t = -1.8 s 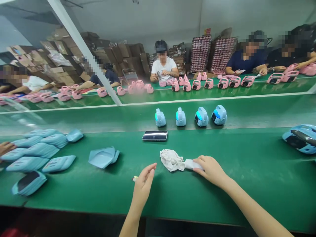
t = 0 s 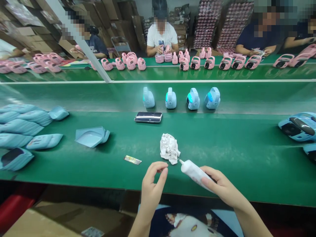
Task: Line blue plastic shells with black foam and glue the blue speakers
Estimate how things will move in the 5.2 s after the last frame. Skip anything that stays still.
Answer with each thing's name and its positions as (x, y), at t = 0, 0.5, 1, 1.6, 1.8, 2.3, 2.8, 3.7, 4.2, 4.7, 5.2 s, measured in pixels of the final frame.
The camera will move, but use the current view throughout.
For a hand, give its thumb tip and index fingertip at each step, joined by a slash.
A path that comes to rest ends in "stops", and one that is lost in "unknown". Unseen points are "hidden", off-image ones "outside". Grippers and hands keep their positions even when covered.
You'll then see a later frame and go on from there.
white glue tube: (197, 174) (187, 167) (188, 165) (191, 166) (197, 171) (217, 178) (196, 171) hidden hidden (234, 156) (225, 162)
crumpled white cloth: (169, 148) (169, 148) (170, 148) (175, 155) (178, 160) (181, 155) stops
blue speaker with handle: (149, 98) (149, 98) (149, 98) (149, 98) (149, 98) (149, 98) (149, 98) (149, 98) (132, 98) (135, 124) (140, 151)
left hand: (164, 168)/(167, 168) (159, 157)/(161, 152) (166, 158)/(170, 155) (173, 164)/(172, 169) (176, 169)/(175, 173) (172, 160)/(175, 164) (190, 204)/(187, 166) (141, 142)/(153, 148) (131, 92)/(129, 93) (125, 125)/(127, 131) (132, 151)/(130, 141)
right hand: (200, 178)/(194, 179) (184, 168)/(181, 164) (187, 169)/(185, 164) (196, 172)/(194, 166) (200, 177)/(195, 170) (227, 186)/(217, 175) (201, 182)/(191, 169) unknown

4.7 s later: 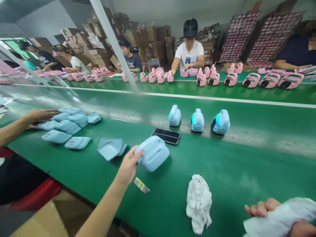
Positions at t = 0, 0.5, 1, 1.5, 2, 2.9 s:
white glue tube: (281, 221) outside outside outside hidden hidden
blue speaker with handle: (153, 153) (156, 183) (156, 190) (161, 207) outside outside
left hand: (143, 149)/(144, 152) (145, 178)/(145, 162) (154, 201)/(154, 172) (151, 198)/(160, 194) outside (163, 235)/outside
right hand: outside/(259, 212) outside/(257, 229) outside unknown

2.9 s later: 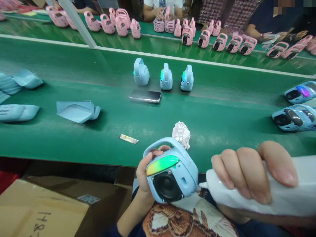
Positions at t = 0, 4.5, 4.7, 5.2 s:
blue speaker with handle: (171, 172) hidden hidden (98, 69)
blue speaker with handle: (141, 72) (141, 72) (141, 72) (120, 64)

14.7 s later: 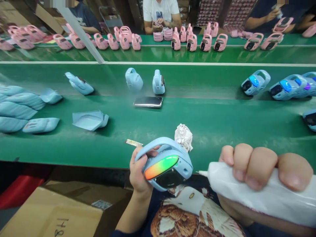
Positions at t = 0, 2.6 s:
blue speaker with handle: (165, 165) (184, 159)
left hand: (145, 155)/(150, 156) (181, 169)/(179, 151)

